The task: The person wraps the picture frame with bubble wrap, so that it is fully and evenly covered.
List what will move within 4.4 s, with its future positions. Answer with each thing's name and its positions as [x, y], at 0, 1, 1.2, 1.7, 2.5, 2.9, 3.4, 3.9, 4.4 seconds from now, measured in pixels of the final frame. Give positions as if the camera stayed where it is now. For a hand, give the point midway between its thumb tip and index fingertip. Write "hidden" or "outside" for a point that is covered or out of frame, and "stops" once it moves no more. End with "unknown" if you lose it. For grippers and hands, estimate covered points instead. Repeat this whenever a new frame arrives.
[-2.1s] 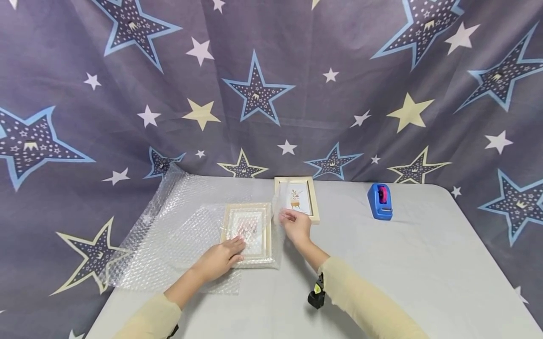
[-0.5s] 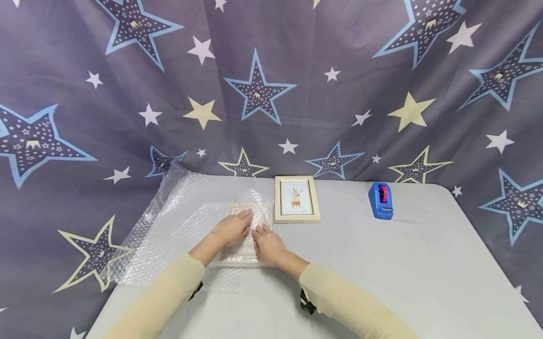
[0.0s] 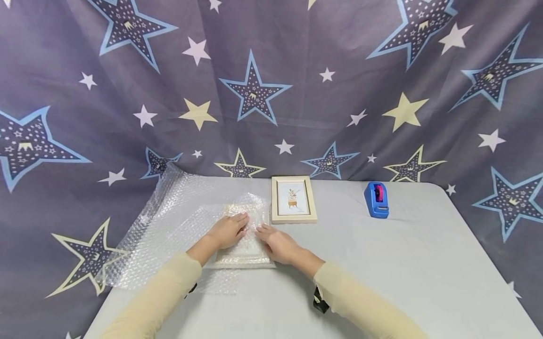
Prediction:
clear bubble wrap sheet: [228, 233] [228, 232] [227, 232] [225, 232] [226, 232] [232, 230] [245, 229] stops
left hand: [242, 224] [225, 214] [194, 216] [163, 235] [170, 231] [188, 217] [240, 220] [249, 229] [247, 228]

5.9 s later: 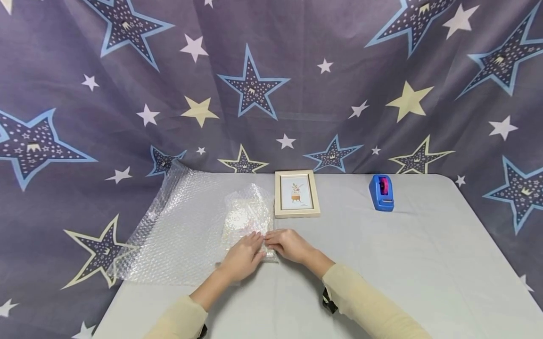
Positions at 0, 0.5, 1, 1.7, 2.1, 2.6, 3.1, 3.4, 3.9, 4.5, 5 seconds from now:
right hand: [261, 244] [272, 235] [318, 213] [384, 191] [382, 197] [380, 199] [380, 196] [381, 196] [383, 189] [380, 194] [384, 196]

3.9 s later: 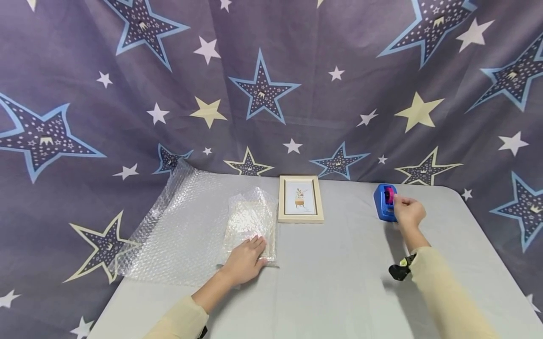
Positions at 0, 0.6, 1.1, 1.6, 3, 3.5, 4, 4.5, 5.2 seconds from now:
right hand: [389, 198] [386, 203] [390, 205] [392, 209] [387, 216] [388, 215] [385, 219] [385, 221] [388, 223]

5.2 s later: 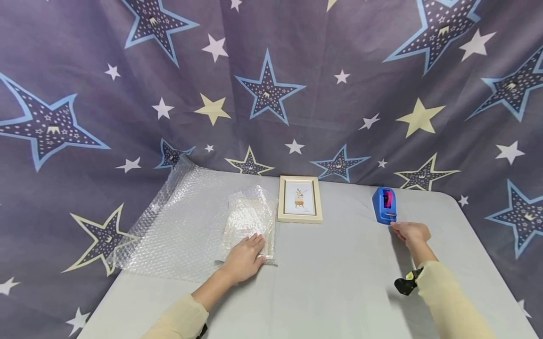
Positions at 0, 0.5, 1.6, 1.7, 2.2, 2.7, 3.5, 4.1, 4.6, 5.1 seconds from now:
strip of clear tape: [390, 221] [389, 222] [390, 222] [391, 222] [390, 222] [390, 222] [379, 221] [371, 220] [303, 207] [263, 211]

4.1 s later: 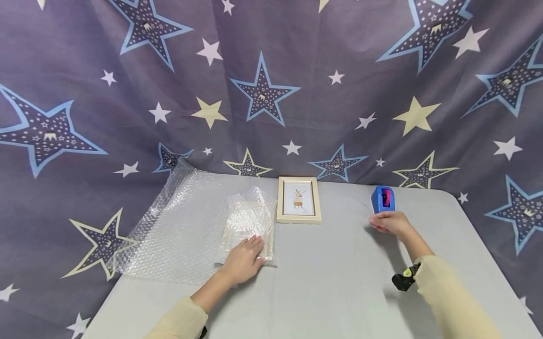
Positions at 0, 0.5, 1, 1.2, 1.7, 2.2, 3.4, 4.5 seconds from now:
strip of clear tape: [369, 219] [301, 207] [261, 213] [258, 214] [255, 218] [258, 216] [253, 224] [257, 227]
right hand: [361, 220] [298, 210] [258, 213] [254, 214] [253, 219] [255, 215] [251, 221] [256, 230]

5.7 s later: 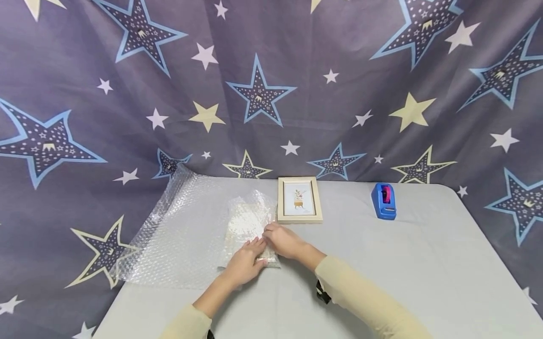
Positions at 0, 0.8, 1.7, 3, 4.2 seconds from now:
wooden picture frame with pink print: [251, 233] [251, 233] [251, 233] [248, 232] [342, 254]
clear bubble wrap sheet: [251, 230] [252, 230] [251, 229] [248, 228] [341, 249]
left hand: [261, 250] [252, 233] [251, 232] [221, 224] [307, 236]
right hand: [260, 238] [263, 236] [263, 228] [268, 225] [361, 244]

